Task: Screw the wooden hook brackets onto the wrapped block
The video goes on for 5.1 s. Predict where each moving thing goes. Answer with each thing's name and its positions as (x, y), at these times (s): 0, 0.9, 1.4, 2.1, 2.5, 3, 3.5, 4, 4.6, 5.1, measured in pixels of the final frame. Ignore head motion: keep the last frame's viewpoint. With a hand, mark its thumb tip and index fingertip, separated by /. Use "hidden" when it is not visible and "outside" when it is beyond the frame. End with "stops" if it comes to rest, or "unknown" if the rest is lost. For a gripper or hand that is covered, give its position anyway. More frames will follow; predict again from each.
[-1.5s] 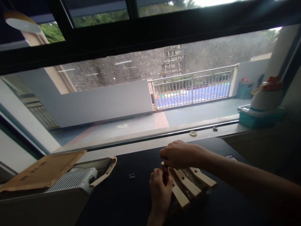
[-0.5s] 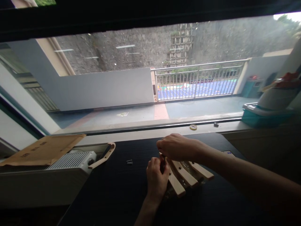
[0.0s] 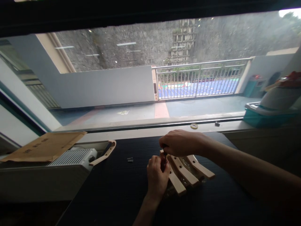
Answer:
left hand: (166, 162)/(166, 162) (166, 162)/(166, 162) (166, 162)/(166, 162) (166, 163)/(166, 162) (166, 162)/(166, 162) (166, 162)/(166, 163) (166, 166)/(167, 160) (168, 172)/(167, 159) stops

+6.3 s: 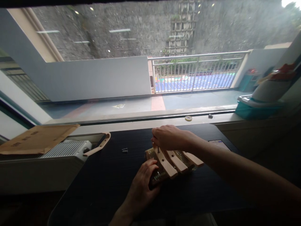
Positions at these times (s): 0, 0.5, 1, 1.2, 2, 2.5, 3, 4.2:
left hand: (157, 182)/(160, 169) (162, 179)/(167, 170) (163, 177)/(165, 170) (158, 181)/(163, 171) (159, 153)/(159, 154) stops
right hand: (152, 141)/(157, 143) (152, 139)/(157, 142) (153, 138)/(157, 140) (152, 139)/(157, 140) (163, 144)/(163, 146) (154, 144)/(155, 145) (155, 144)/(158, 145) (158, 140)/(157, 141)

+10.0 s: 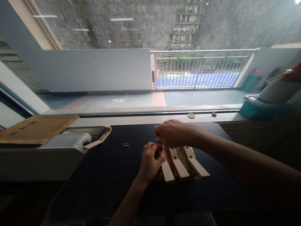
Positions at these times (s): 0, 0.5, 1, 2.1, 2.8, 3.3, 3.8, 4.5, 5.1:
black-handled screwdriver: (161, 144) (162, 144) (162, 143) (162, 145) (162, 141) (183, 142) (183, 149) (176, 149) (170, 142)
left hand: (163, 152)/(163, 151) (163, 151)/(163, 150) (163, 151)/(164, 150) (162, 152)/(162, 152) (163, 152)/(162, 151) (162, 153)/(162, 151) (160, 158)/(161, 146) stops
right hand: (163, 139)/(162, 140) (164, 141)/(163, 142) (162, 139)/(164, 139) (164, 142)/(163, 143) (165, 140)/(162, 142) (186, 139)/(181, 140) (188, 151)/(183, 148) (181, 151)/(172, 150) (171, 143)/(171, 146)

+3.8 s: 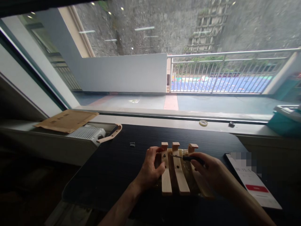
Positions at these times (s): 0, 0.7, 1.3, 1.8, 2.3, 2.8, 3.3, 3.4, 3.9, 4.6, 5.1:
black-handled screwdriver: (187, 158) (179, 157) (173, 149) (165, 145) (163, 143) (164, 145) (165, 144) (165, 145) (165, 145) stops
right hand: (193, 162)/(188, 157) (184, 159)/(176, 157) (173, 149)/(173, 153) (166, 147)/(164, 149) (163, 146)/(164, 147) (166, 142)/(168, 147) (167, 142)/(168, 145) (166, 142)/(168, 145) (166, 142)/(169, 146) (166, 146)/(168, 148) (168, 147)/(168, 149)

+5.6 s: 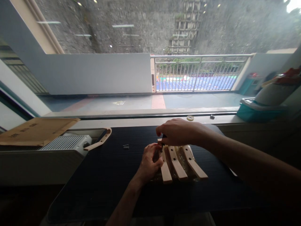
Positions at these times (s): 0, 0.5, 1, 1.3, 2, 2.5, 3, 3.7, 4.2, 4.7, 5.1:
black-handled screwdriver: (164, 138) (162, 145) (162, 145) (162, 144) (162, 142) (161, 143) (161, 142) (161, 143) (160, 145) (167, 157) hidden
right hand: (164, 141)/(162, 141) (162, 141)/(166, 143) (162, 141)/(162, 143) (160, 139)/(164, 140) (159, 138)/(165, 140) (160, 140)/(163, 141) (164, 140)/(164, 143) (162, 139)/(164, 142) (156, 138)/(160, 140) (160, 148)/(161, 145) unknown

